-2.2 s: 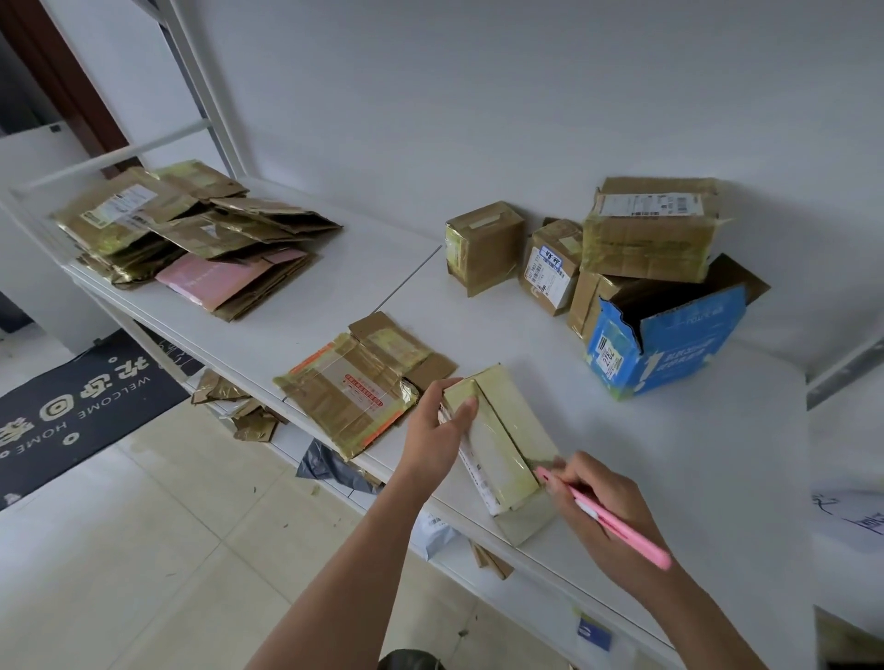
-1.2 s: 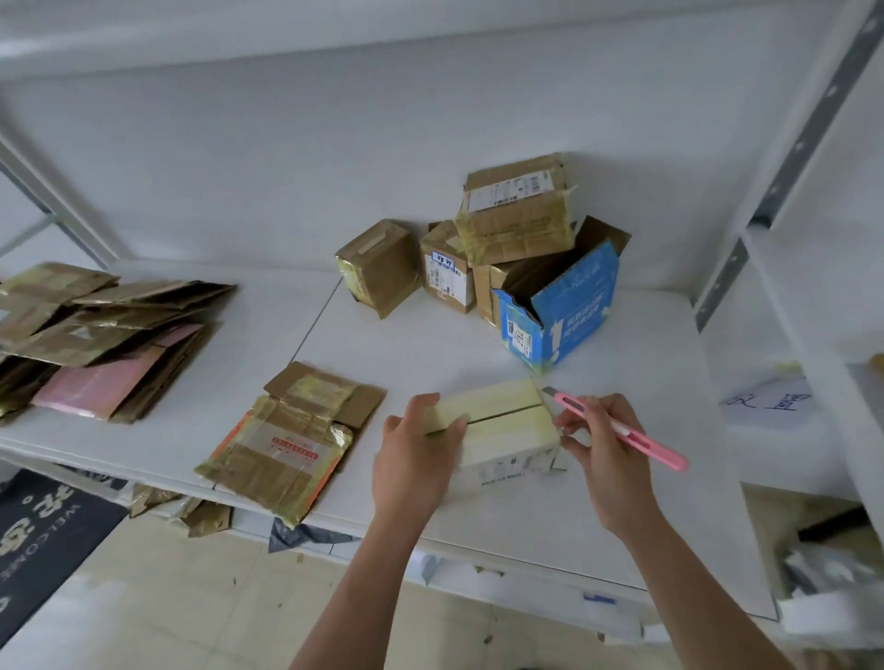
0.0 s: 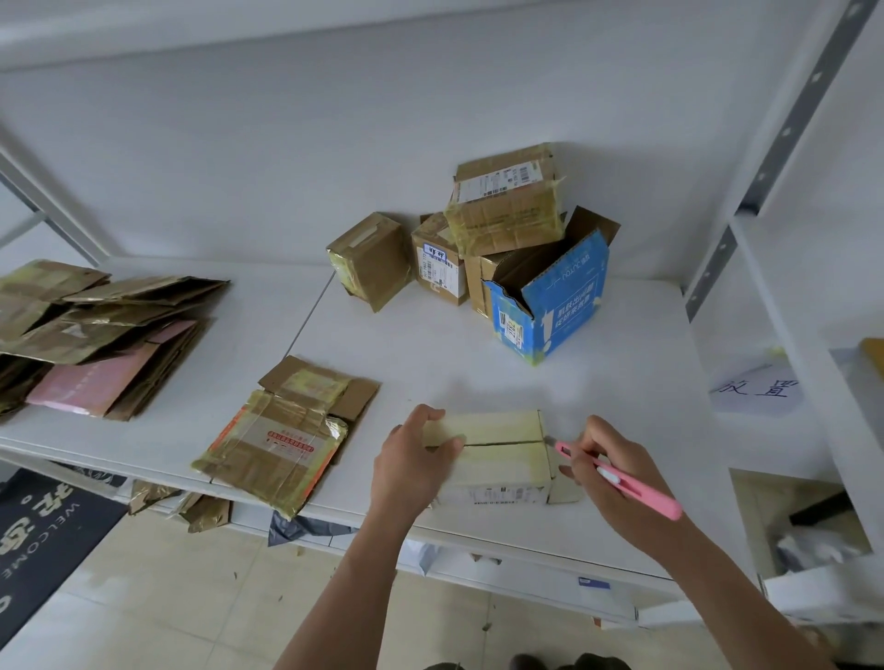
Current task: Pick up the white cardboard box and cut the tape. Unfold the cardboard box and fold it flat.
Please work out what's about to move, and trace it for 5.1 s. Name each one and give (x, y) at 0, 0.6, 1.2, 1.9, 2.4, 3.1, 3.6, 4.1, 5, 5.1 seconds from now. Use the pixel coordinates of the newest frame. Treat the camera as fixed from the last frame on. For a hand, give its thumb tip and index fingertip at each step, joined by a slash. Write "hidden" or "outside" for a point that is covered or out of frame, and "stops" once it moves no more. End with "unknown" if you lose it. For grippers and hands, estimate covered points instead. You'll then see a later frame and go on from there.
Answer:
white cardboard box: (489, 457) (461, 425) (459, 451) (477, 455) (478, 455) (480, 455) (476, 461) (458, 474) (463, 441) (466, 452)
pink utility knife: (617, 478) (628, 488) (568, 445) (578, 425) (573, 433) (616, 472) (596, 455) stops
left hand: (458, 434)/(443, 414) (454, 423)/(411, 440) (461, 417)/(413, 395) (475, 447)/(429, 400) (479, 449)/(427, 398) (473, 443)/(428, 400) (464, 438)/(412, 403) (430, 456)/(422, 441) (431, 433)/(420, 404) (430, 458)/(421, 417)
right hand: (571, 448)/(595, 464) (588, 452)/(592, 465) (541, 406)/(546, 424) (543, 401)/(555, 414) (541, 406)/(551, 421) (597, 450)/(603, 450) (471, 416)/(463, 377) (446, 434)/(457, 404) (460, 393)/(469, 398) (470, 397)/(476, 413)

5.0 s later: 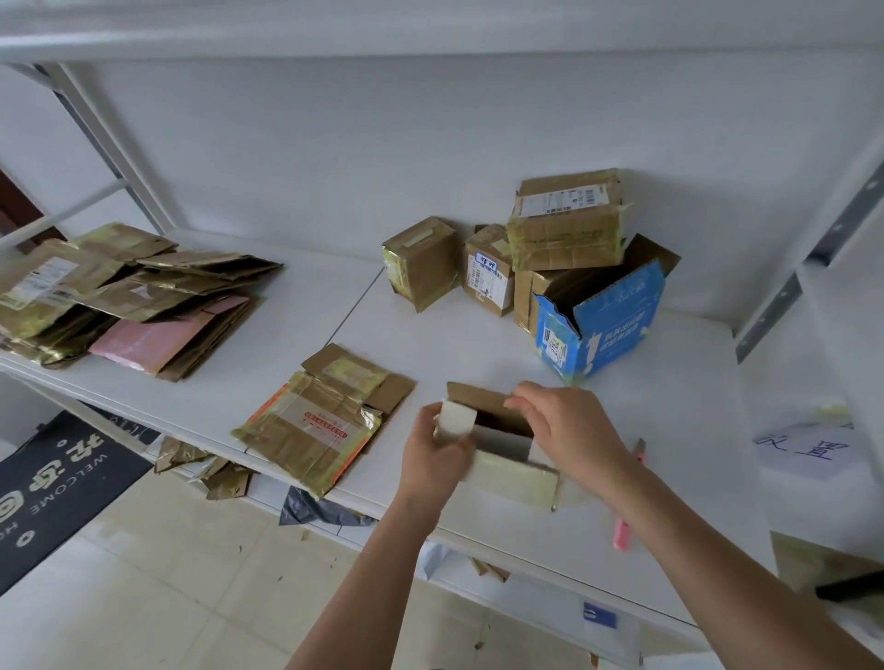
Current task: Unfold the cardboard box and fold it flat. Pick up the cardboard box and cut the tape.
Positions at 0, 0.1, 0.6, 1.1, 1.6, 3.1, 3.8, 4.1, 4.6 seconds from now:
white cardboard box: (500, 449) (501, 461) (497, 457) (510, 443) (477, 467) (332, 414) (322, 397) (322, 398) (316, 390)
small brown cardboard box with red sticker: (421, 261) (421, 261) (421, 261) (421, 261) (421, 261) (421, 261) (419, 263) (406, 277) (469, 408)
left hand: (469, 436)/(461, 407) (464, 461)/(459, 419) (470, 449)/(440, 423) (484, 451)/(455, 421) (408, 474)/(421, 490) (344, 406)/(333, 380) (362, 395)/(327, 362) (361, 393)/(328, 362) (368, 387)/(353, 357)
right hand: (505, 401)/(512, 408) (513, 407)/(517, 423) (493, 406)/(492, 402) (532, 455)/(570, 405) (563, 515)/(509, 476) (384, 413)/(355, 403) (405, 273)/(413, 254) (422, 279)/(421, 263) (493, 451)/(480, 408)

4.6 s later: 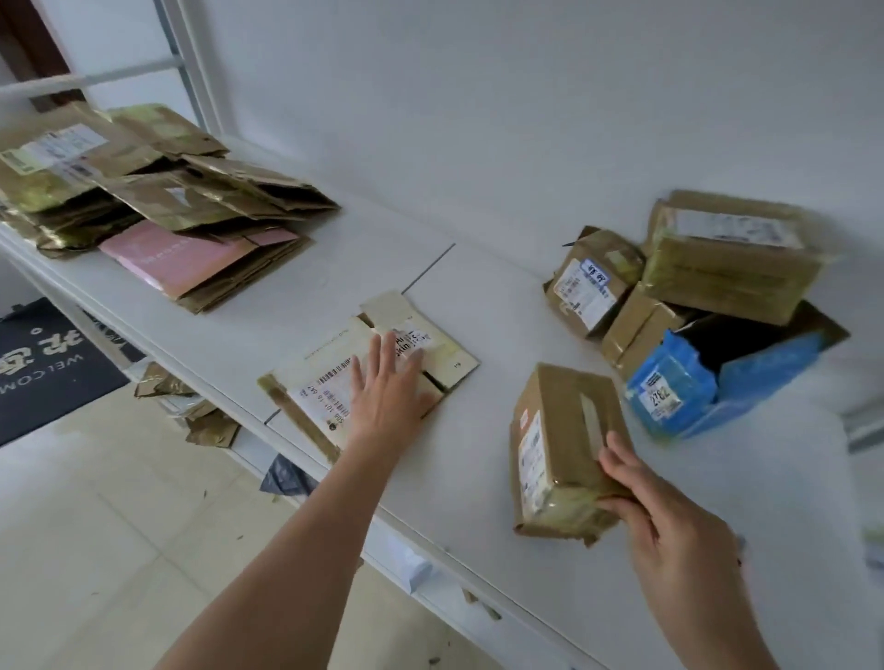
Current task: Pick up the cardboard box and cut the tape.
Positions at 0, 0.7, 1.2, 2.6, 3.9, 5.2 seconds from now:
white cardboard box: (370, 373) (375, 352) stops
pink utility knife: hidden (723, 607) (865, 543) (707, 538) outside outside
small brown cardboard box with red sticker: (566, 452) (582, 486) (597, 507) (602, 527) (618, 533) (616, 547)
left hand: (432, 385)/(420, 343) (576, 463)/(555, 387) (586, 485)/(560, 431) (586, 467)/(569, 466) (592, 483)/(601, 428) (631, 557)/(615, 465)
right hand: (599, 522)/(598, 464) (743, 595)/(711, 550) (768, 497)/(804, 519) (642, 503)/(641, 501) (837, 626)/(832, 639) (745, 626)/(778, 665)

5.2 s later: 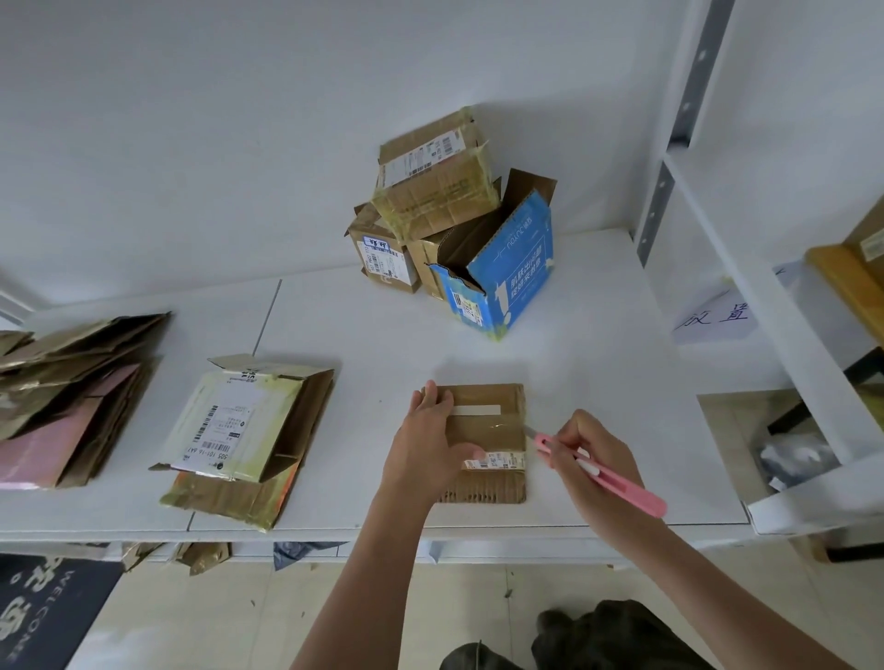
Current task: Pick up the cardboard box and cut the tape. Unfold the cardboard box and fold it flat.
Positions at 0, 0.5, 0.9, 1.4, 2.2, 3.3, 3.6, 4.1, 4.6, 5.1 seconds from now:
pink utility knife: (599, 474) (614, 465) (558, 479) (517, 403) (492, 372) (566, 415) stops
small brown cardboard box with red sticker: (479, 442) (463, 447) (457, 442) (434, 412) (428, 407) (412, 437) (413, 446) (419, 444) (435, 447) (437, 465)
left hand: (479, 445)/(445, 386) (479, 418)/(408, 411) (431, 412)/(398, 417) (432, 426)/(396, 369) (422, 405)/(392, 365) (398, 418)/(369, 434) (400, 442)/(398, 447) (396, 435)/(397, 438) (418, 443)/(394, 421) (389, 438)/(390, 469)
right hand: (550, 443)/(563, 458) (570, 427)/(577, 437) (517, 431)/(525, 446) (480, 381)/(492, 391) (453, 360)/(470, 366) (516, 401)/(504, 366) (396, 417)/(416, 379) (441, 419)/(438, 385) (457, 434)/(451, 389) (437, 446)/(424, 398)

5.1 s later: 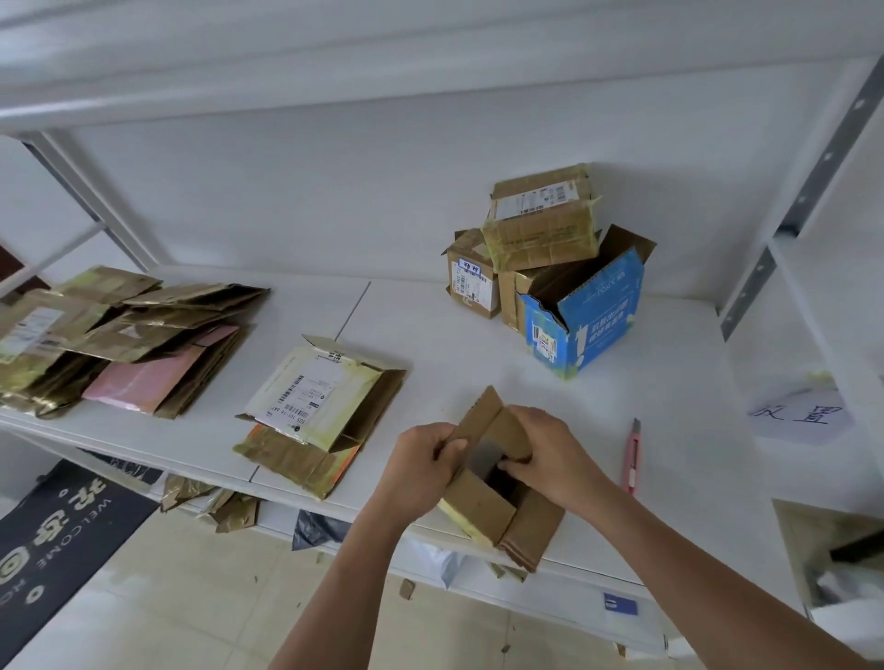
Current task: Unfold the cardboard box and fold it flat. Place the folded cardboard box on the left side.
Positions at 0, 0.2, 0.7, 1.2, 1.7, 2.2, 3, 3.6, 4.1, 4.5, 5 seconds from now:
white cardboard box: (312, 394) (312, 394) (312, 394) (312, 394) (312, 394) (312, 394) (312, 394) (341, 420) (253, 389) (219, 299) (147, 267)
small brown cardboard box with red sticker: (497, 478) (475, 474) (463, 436) (471, 471) (374, 375) (326, 411) (331, 411) (328, 424) (253, 425) (206, 356) (150, 273)
flattened brown box with orange edge: (304, 459) (304, 459) (304, 459) (304, 459) (304, 459) (304, 459) (304, 459) (281, 457) (248, 366) (196, 306) (125, 272)
left hand: (460, 441)/(459, 467) (427, 425)/(429, 416) (406, 476)/(412, 439) (414, 482)/(410, 470) (340, 421)/(327, 411) (305, 444)/(275, 443) (330, 411)/(310, 392) (306, 447)/(252, 479) (213, 468)/(173, 456) (160, 398)/(134, 397) (117, 296)/(111, 317)
right hand: (498, 461)/(493, 414) (513, 422)/(520, 456) (528, 443)/(497, 418) (496, 496)/(488, 464) (414, 382)/(405, 351) (358, 413)/(351, 389) (362, 410)/(350, 392) (360, 415)/(381, 376) (294, 419)/(287, 378) (254, 353)/(254, 336) (197, 257)/(196, 251)

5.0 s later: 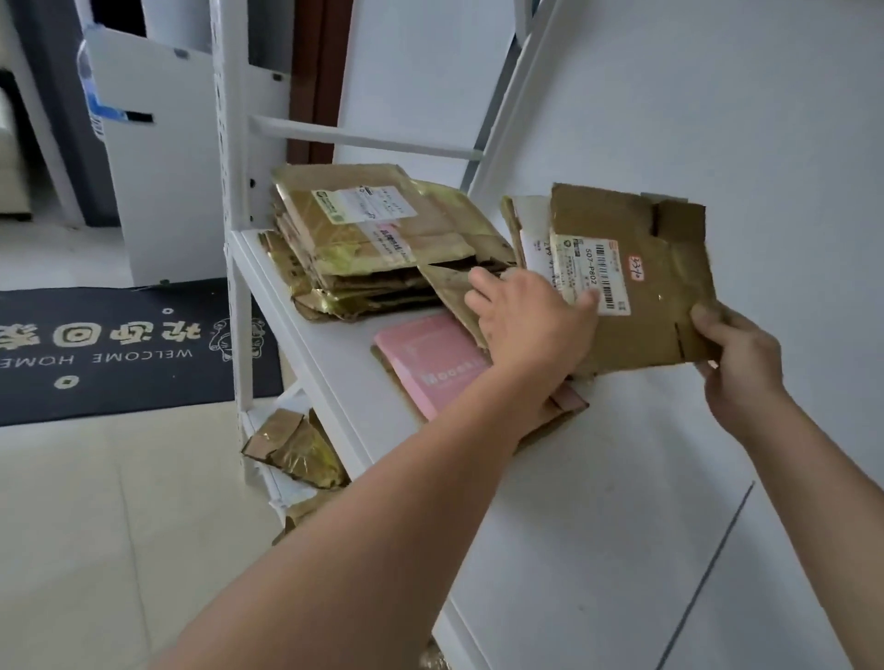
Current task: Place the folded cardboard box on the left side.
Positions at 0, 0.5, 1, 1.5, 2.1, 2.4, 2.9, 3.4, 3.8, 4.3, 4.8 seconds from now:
white cardboard box: (536, 242) (444, 284) (496, 381) (486, 402) (500, 413) (501, 406) (451, 423) (506, 402) (500, 410) (496, 410) hidden
small brown cardboard box with red sticker: (628, 280) (527, 328) (528, 326) (503, 337) (522, 347) (541, 330) (475, 350) (525, 324) (493, 341) (485, 345) (552, 316)
flattened brown box with orange edge: (512, 228) (521, 388) (516, 389) (481, 416) (495, 429) (503, 424) (453, 443) (515, 416) (498, 425) (494, 425) hidden
pile of flattened pink and brown boxes: (449, 352) (449, 352) (449, 352) (433, 440) (450, 445) (461, 445) (447, 457) (503, 438) (485, 445) stops
left hand: (591, 284)/(526, 289) (503, 327)/(448, 314) (508, 334)/(479, 313) (459, 337)/(431, 328) (504, 345)/(443, 346) (511, 337)/(449, 327) (456, 359)/(377, 349) (501, 344)/(434, 331) (468, 353)/(376, 330) (471, 362)/(451, 325) (571, 353)/(542, 294)
right hand: (689, 309)/(688, 298) (584, 330)/(578, 348) (585, 323)/(571, 339) (564, 344)/(569, 373) (586, 359)/(572, 379) (611, 343)/(593, 353) (537, 355)/(529, 354) (593, 311)/(576, 315) (556, 346)/(538, 354) (536, 353)/(537, 324) (680, 401)/(679, 349)

